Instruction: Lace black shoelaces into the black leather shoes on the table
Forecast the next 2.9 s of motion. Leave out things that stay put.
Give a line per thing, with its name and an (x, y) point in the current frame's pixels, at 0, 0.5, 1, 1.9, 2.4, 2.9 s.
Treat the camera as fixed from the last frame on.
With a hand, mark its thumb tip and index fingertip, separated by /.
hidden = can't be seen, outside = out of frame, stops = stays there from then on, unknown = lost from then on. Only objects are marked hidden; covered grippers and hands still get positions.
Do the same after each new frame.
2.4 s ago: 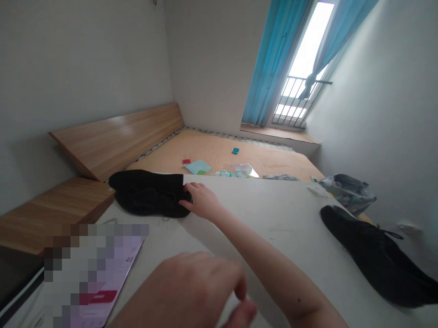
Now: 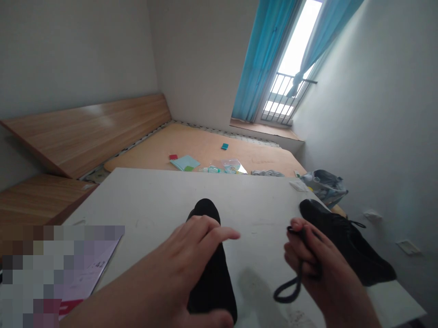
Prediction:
black leather shoe: (211, 273) (208, 271) (203, 269) (208, 274) (208, 277) (195, 259)
black insole: (212, 264) (208, 258) (248, 251) (250, 262) hidden hidden
black shoelace: (298, 269) (257, 251) (257, 253) (259, 258) stops
left hand: (217, 304)/(237, 241) (190, 242)/(194, 250) (198, 250)/(206, 238) (205, 237)/(214, 243) (182, 259)/(215, 254) (188, 256)/(214, 255)
right hand: (299, 226)/(286, 233) (245, 235)/(243, 226) (240, 228)/(238, 240) (251, 269)/(247, 260) unknown

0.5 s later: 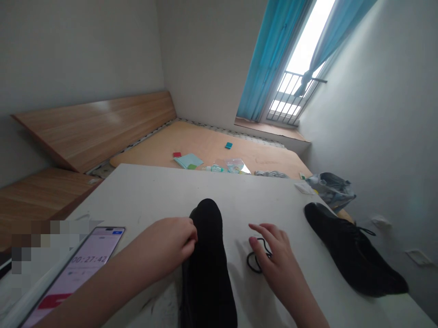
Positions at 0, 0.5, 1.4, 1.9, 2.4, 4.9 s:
black leather shoe: (208, 273) (204, 271) (208, 276) (208, 279) (195, 260) (201, 270)
black insole: (208, 260) (250, 254) (252, 266) hidden hidden hidden
left hand: (190, 242)/(194, 250) (199, 251)/(207, 238) (206, 237)/(215, 244) (182, 259)/(215, 255) (188, 257)/(214, 257) (179, 265)/(215, 256)
right hand: (248, 238)/(245, 228) (243, 230)/(239, 242) (253, 274)/(248, 264) unknown

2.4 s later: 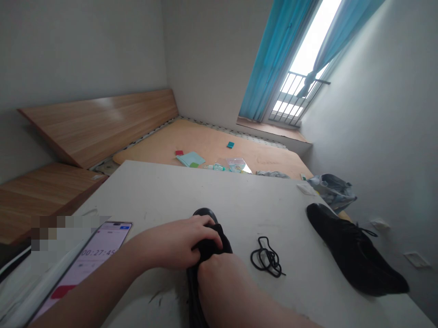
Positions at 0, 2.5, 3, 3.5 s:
black leather shoe: (205, 255) (210, 265) stops
left hand: (198, 252)/(223, 253) (189, 260)/(224, 252) stops

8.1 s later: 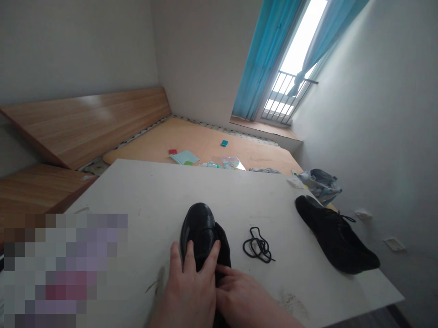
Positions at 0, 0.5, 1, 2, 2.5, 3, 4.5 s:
black leather shoe: (207, 248) (205, 250) (206, 248) (208, 246) (208, 255) (210, 266) (207, 267)
black shoelace: (258, 246) (258, 246) (258, 246) (258, 246) (258, 246) (256, 243) (228, 187)
right hand: (198, 309)/(203, 314) (228, 247)/(218, 230) (225, 255)/(214, 236) (226, 269)/(218, 265) (227, 267)/(222, 268) (257, 250)/(258, 249) (316, 226)/(308, 224)

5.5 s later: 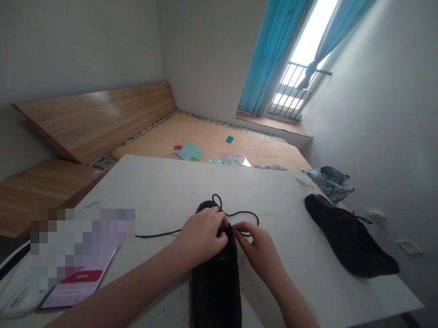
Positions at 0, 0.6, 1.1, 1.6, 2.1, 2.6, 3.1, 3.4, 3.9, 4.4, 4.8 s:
black shoelace: (233, 215) (223, 201) (221, 200) (201, 205) (194, 207) (204, 224) (165, 200) (166, 202) (217, 214) (221, 218) (231, 203)
left hand: (221, 233)/(226, 230) (226, 221)/(225, 225) (210, 191)/(226, 172) (184, 183)/(205, 154) (181, 174)/(181, 177) (200, 221)/(201, 231) (184, 230)/(183, 236) (193, 228)/(192, 237) (212, 212)/(219, 222) (215, 217)/(227, 219) (225, 206)/(225, 210)
right hand: (235, 230)/(229, 232) (235, 222)/(227, 221) (256, 209)/(251, 222) (200, 239)/(198, 249) (225, 223)/(215, 229) (203, 228)/(205, 229) (214, 224)/(209, 226) (208, 233)/(205, 234) (221, 212)/(217, 217) (224, 214)/(220, 215) (234, 208)/(232, 198)

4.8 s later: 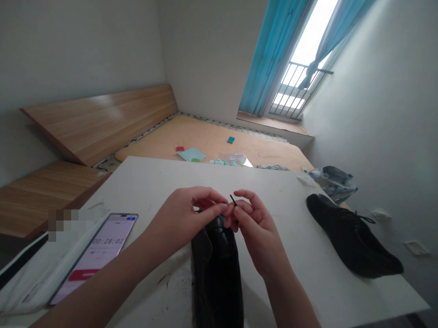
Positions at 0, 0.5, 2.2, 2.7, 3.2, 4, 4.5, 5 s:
black shoelace: (231, 202) (225, 217) hidden hidden hidden (246, 215) (225, 222) (213, 225)
left hand: (226, 206)/(226, 209) (227, 207)/(230, 206) (213, 224)/(227, 220) (215, 231)/(219, 227) (217, 227)/(221, 226) (240, 248)/(242, 248) (179, 156)/(170, 184) unknown
right hand: (234, 207)/(233, 198) (228, 207)/(230, 214) unknown

